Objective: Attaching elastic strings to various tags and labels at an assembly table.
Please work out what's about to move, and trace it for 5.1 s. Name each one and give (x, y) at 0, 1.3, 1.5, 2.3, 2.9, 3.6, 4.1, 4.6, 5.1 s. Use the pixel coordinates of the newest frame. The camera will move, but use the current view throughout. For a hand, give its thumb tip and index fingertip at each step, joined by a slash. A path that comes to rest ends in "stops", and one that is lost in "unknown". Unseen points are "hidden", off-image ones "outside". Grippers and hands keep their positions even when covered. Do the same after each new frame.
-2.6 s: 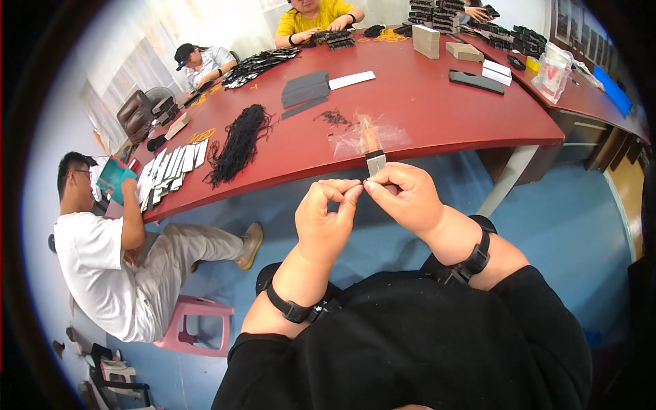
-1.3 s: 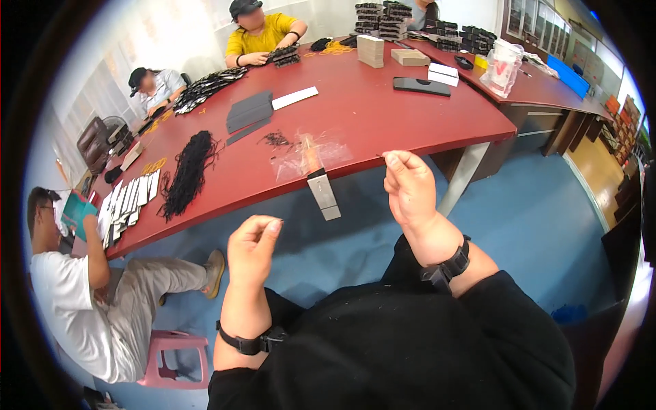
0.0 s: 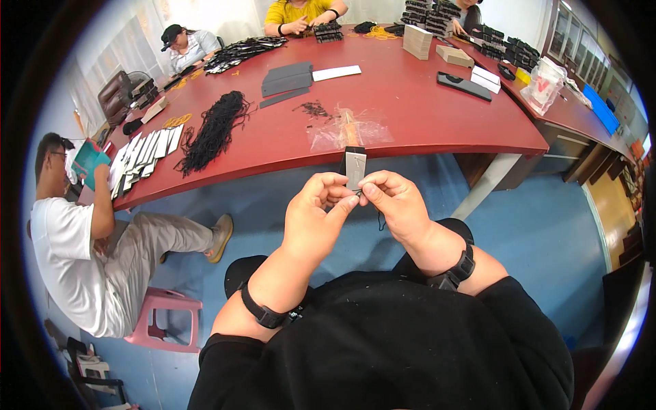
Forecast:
black elastic string: (377, 215) (346, 194) (351, 190) (335, 170) (346, 212) (344, 190) (345, 193) (336, 193) (346, 196)
left hand: (352, 200)/(345, 178) (349, 203)/(346, 184) (346, 201)/(340, 195) (343, 184)/(336, 180) (342, 213)/(340, 208) (338, 199)/(327, 185) (340, 206)/(336, 194) (321, 202)/(319, 196) (334, 205)/(329, 185)
right hand: (366, 186)/(359, 184) (357, 196)/(355, 190) (358, 192)/(359, 188) (347, 167)/(341, 173) (353, 217)/(353, 210) (350, 189)/(349, 192) (350, 193)/(347, 196) (353, 191)/(352, 192) (356, 188)/(354, 192)

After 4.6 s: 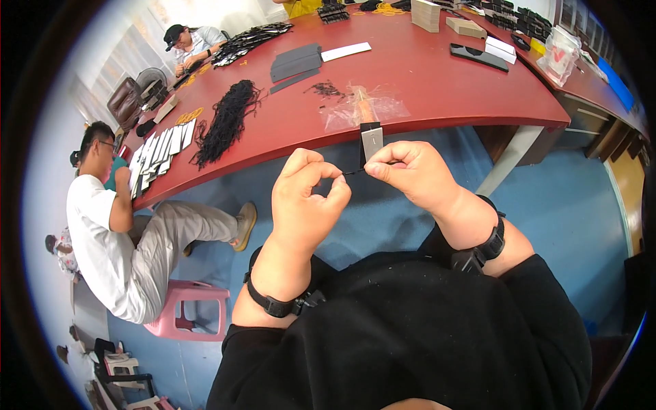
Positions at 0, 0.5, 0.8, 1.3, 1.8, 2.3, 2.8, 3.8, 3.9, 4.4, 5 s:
white and black tag pair: (372, 140) (372, 140) (372, 140) (372, 140) (372, 140) (372, 140) (372, 140) (372, 140) (372, 140) (372, 144) (358, 207)
black elastic string: (353, 172) (363, 175) (366, 171) (367, 174) (369, 179) (365, 181) (365, 186) (367, 150) (364, 146) (346, 166) (360, 171)
left hand: (338, 183)/(335, 176) (351, 185)/(344, 165) (365, 182)/(357, 164) (356, 182)/(354, 175) (359, 191)/(360, 181) (354, 188)/(349, 174) (355, 197)/(361, 181) (344, 160)/(342, 156) (341, 157)/(339, 151) (322, 184)/(324, 181) (348, 210)/(352, 203)
right hand: (369, 169)/(369, 170) (373, 167)/(372, 170) (370, 164)/(368, 169) (369, 178)/(365, 180) (364, 186)/(360, 181) (374, 186)/(371, 177) (373, 186)/(370, 184) (386, 145)/(382, 139) (383, 142)/(380, 137) (369, 157)/(368, 149) (373, 165)/(364, 155)

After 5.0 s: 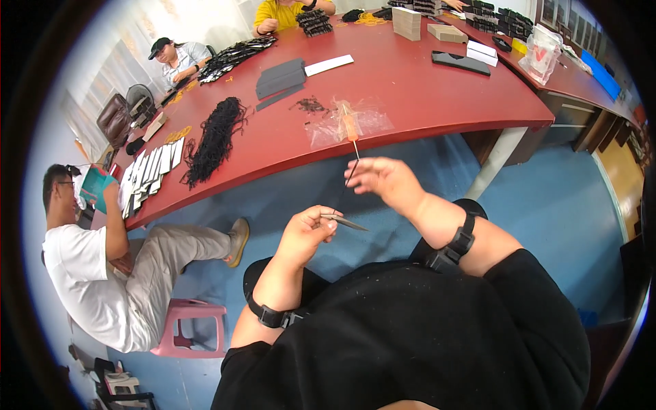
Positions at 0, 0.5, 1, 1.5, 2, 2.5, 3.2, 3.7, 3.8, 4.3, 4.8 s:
white and black tag pair: (346, 221) (345, 219) (350, 224) (339, 236) (333, 220) (264, 191) hidden hidden hidden hidden hidden
black paper tag: (280, 97) (280, 97) (280, 97) (280, 97) (280, 97) (280, 97) (282, 95) (276, 90) (273, 76) (372, 174) (371, 174)
white paper tag: (329, 65) (329, 65) (329, 65) (329, 65) (329, 65) (329, 65) (329, 65) (324, 64) (325, 63) (396, 101) (393, 178)
left hand: (337, 223)/(341, 216) (340, 224)/(344, 216) (332, 203)/(323, 183) (360, 237)/(354, 199) (338, 226)/(337, 201) (297, 205)/(278, 162) (270, 114)/(261, 104) (264, 114)/(260, 105) (257, 94)/(255, 90) (357, 167)/(353, 150) (355, 164)/(354, 148)
right hand: (359, 178)/(351, 169) (371, 159)/(367, 168) (340, 206)/(331, 186) (347, 195)/(345, 201) (371, 178)/(370, 173) (390, 136)/(384, 122) (336, 59)/(336, 48) (338, 65)/(338, 56) (336, 62)/(338, 52) (407, 127)/(418, 105) (404, 195)/(415, 171)

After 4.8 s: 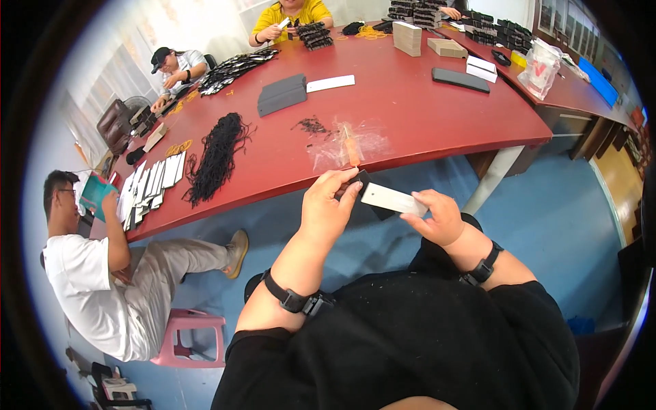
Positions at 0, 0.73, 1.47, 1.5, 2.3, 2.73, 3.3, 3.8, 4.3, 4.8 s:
white paper tag: (394, 201) (359, 180) stops
black elastic string: hidden hidden (192, 172) (190, 173) (344, 171) (407, 230) (342, 204) (341, 207) (340, 205) (345, 201)
left hand: (357, 187)/(356, 171) (254, 192)/(237, 179) (191, 174)/(187, 178) (185, 175)/(181, 179) (316, 163)/(314, 160) (320, 172)/(316, 157) (328, 197)/(324, 196) (331, 205)/(328, 204) (326, 202)/(325, 205) (339, 210)/(335, 211)
right hand: (404, 217)/(415, 194) (402, 200)/(410, 175) (437, 197)/(435, 188) (436, 196)/(434, 187) (375, 186)/(374, 183) (401, 170)/(399, 170) (354, 210)/(363, 206) (348, 212)/(355, 205) unknown

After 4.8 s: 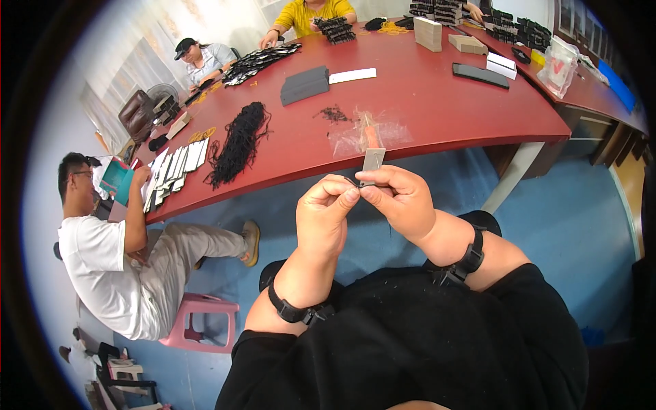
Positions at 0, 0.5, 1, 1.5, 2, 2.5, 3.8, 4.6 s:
black elastic string: (362, 184) (395, 170) (378, 166) (389, 228) (362, 196) (361, 195) (358, 232) (364, 193)
left hand: (355, 193)/(352, 193) (380, 217)/(385, 216) (355, 201)/(359, 188) (360, 199)/(351, 175) (353, 200)/(353, 197) (361, 207)/(359, 191) (357, 233)/(357, 226) (359, 216)/(344, 199)
right hand: (363, 191)/(362, 180) (422, 126)/(412, 120) (392, 163)/(385, 161) (369, 188)/(365, 188) (372, 195)/(374, 199) (368, 195)/(371, 187) (369, 239)/(374, 228) (369, 194)/(369, 194)

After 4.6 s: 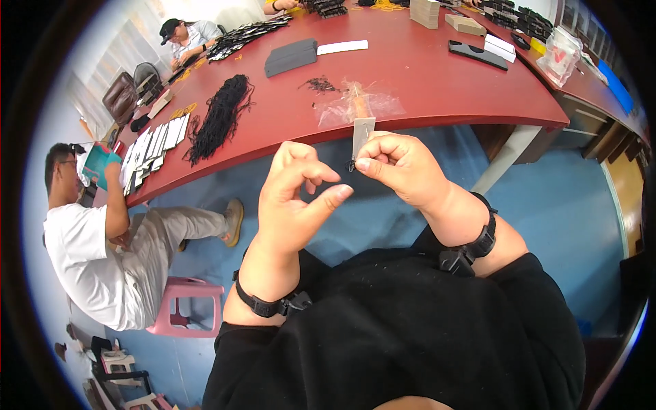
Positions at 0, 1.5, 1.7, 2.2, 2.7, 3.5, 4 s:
white paper tag: (363, 135) (363, 135) (363, 135) (363, 135) (363, 135) (349, 163) (326, 204)
black elastic string: (352, 165) (348, 183) (346, 178) (361, 145) (360, 144) (349, 163) (363, 168)
left hand: (346, 190)/(330, 171) (340, 183)/(338, 186) (334, 182)/(335, 184) (317, 151)/(326, 147) (314, 146)/(321, 144) (339, 180)/(341, 175) (354, 186)/(356, 181)
right hand: (358, 166)/(358, 167) (355, 183)/(351, 182) (357, 179)/(354, 179) (378, 139)/(376, 140) (374, 142)/(374, 143) (372, 161)/(370, 157) (374, 143)/(369, 144)

